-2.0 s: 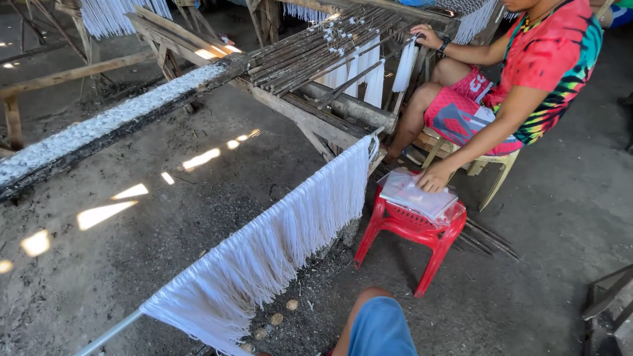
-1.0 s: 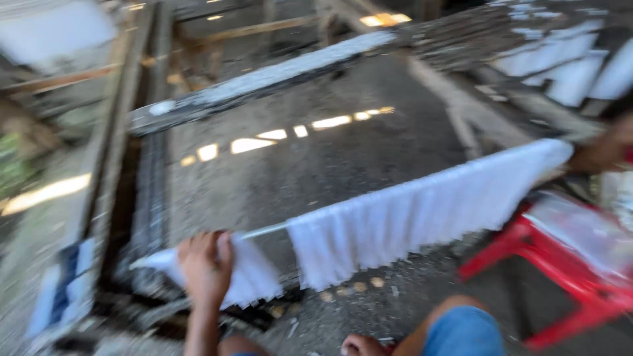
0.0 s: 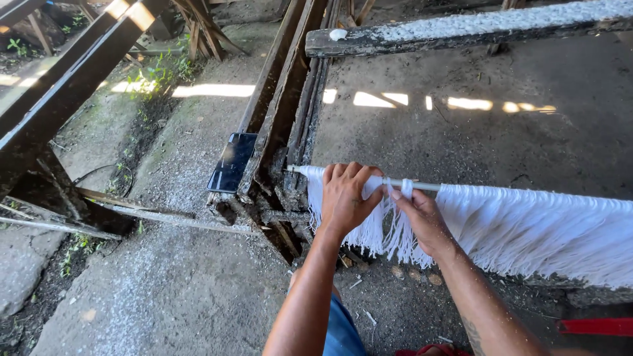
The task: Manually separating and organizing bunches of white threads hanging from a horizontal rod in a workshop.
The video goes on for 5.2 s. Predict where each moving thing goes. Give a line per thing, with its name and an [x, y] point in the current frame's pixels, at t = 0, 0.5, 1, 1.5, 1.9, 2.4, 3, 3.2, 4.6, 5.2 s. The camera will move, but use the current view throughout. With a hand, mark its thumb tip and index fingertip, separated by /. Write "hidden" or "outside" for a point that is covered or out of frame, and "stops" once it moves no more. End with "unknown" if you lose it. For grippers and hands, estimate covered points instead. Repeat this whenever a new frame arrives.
small bunch of white threads: [401, 220] [413, 233] [417, 253] [421, 254] [422, 262] [416, 260] [417, 261] [416, 262] [425, 259] [422, 250]
left hand: [382, 191]/[378, 176] [378, 193]/[375, 177] [381, 191]/[376, 176] [430, 247]/[419, 250] [431, 271]/[428, 274] [428, 273]/[425, 278] [428, 279]/[423, 288] [427, 285]/[423, 294] [399, 265]/[402, 267] [405, 271]/[405, 278]
right hand: [387, 188]/[385, 190] [416, 206]/[401, 213] [411, 284]/[406, 296] [407, 304]/[399, 326] [429, 257]/[429, 259] [444, 262]/[445, 268] [431, 265]/[433, 276] [437, 263]/[438, 273] [434, 268]/[429, 266] [421, 264]/[413, 256]

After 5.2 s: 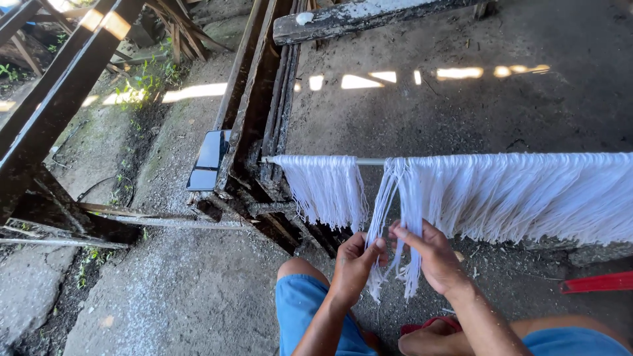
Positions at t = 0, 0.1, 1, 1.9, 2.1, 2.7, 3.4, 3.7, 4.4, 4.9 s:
small bunch of white threads: [399, 220] [402, 224] [401, 225] [426, 217] [417, 228] hidden hidden hidden hidden hidden
small bunch of white threads: hidden hidden hidden hidden hidden [351, 192] [380, 192] [400, 195] [403, 229] [410, 234]
left hand: [382, 242]/[383, 249] [376, 242]/[379, 239] [388, 246]/[390, 261] [385, 255]/[384, 259] [410, 273]/[406, 280] [344, 163]/[347, 149] [368, 164]/[344, 155] [357, 159]/[346, 158] [350, 168]/[349, 153] [365, 176]/[360, 156]
right hand: [399, 233]/[392, 228] [414, 231]/[410, 234] [392, 235]/[389, 232] [420, 234]/[413, 226] [414, 247]/[411, 260] [365, 194]/[368, 182] [374, 174]/[376, 171] [398, 166]/[394, 158] [398, 261]/[394, 283] [403, 290]/[397, 308]

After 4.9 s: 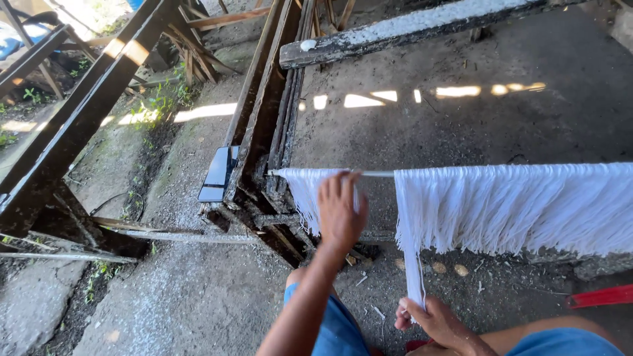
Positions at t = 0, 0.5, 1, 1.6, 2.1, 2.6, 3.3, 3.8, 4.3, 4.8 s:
small bunch of white threads: [409, 245] [403, 245] [398, 238] [400, 237] [397, 237] [400, 238] [401, 238] [400, 237] [394, 242] [399, 243]
left hand: [364, 189]/[358, 171] [409, 246]/[402, 249] [412, 240]/[407, 246] [417, 246]/[411, 245] [410, 245]/[404, 245] [411, 239]/[408, 250] [406, 249]/[401, 244] [407, 259]/[408, 264] [397, 269]/[394, 271] [399, 267]/[403, 268]
right hand: [403, 301]/[398, 319] [407, 239]/[405, 239] [406, 258]/[404, 254] [405, 237]/[402, 240] [404, 239]/[405, 245] [415, 250]/[418, 257] [420, 252]/[414, 250] [408, 251]/[405, 259] [416, 263]/[416, 277] [398, 250]/[395, 251]

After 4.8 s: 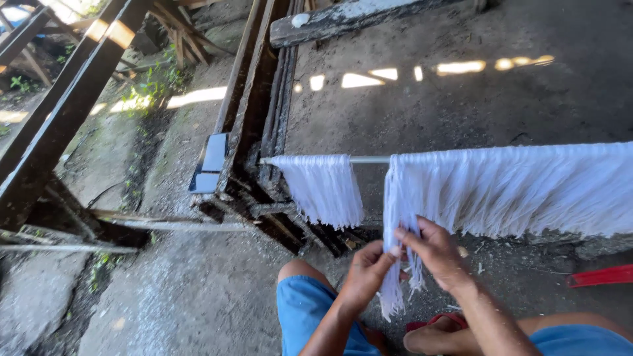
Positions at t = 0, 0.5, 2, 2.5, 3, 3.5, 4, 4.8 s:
small bunch of white threads: [399, 227] [386, 219] [391, 214] [391, 215] [410, 213] [421, 222] [421, 223] [441, 224]
left hand: [398, 252]/[403, 253] [365, 234]/[372, 234] unknown
right hand: [398, 235]/[395, 235] [403, 236]/[394, 233] [405, 229]/[408, 231] [386, 238]/[389, 245] [424, 236]/[413, 236] [428, 237]/[419, 240] [423, 241]/[420, 244] [437, 243]/[429, 238]

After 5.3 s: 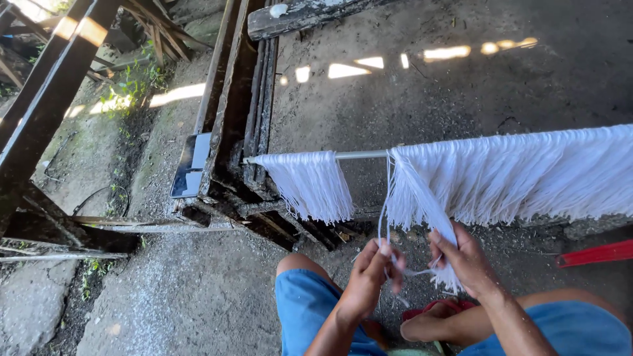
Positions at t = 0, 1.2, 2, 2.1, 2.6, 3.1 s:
small bunch of white threads: hidden [336, 184] [384, 201] [392, 205] [391, 209] [387, 229]
left hand: [389, 244]/[397, 259] [322, 158]/[329, 145] [332, 164]/[326, 150] [329, 162]/[325, 149] [326, 160]/[324, 149] [390, 226]/[394, 227]
right hand: [432, 235]/[428, 233] [342, 175]/[346, 160] [381, 202]/[372, 213] [391, 230]/[384, 244] [390, 265]/[400, 286] [400, 263]/[383, 258]

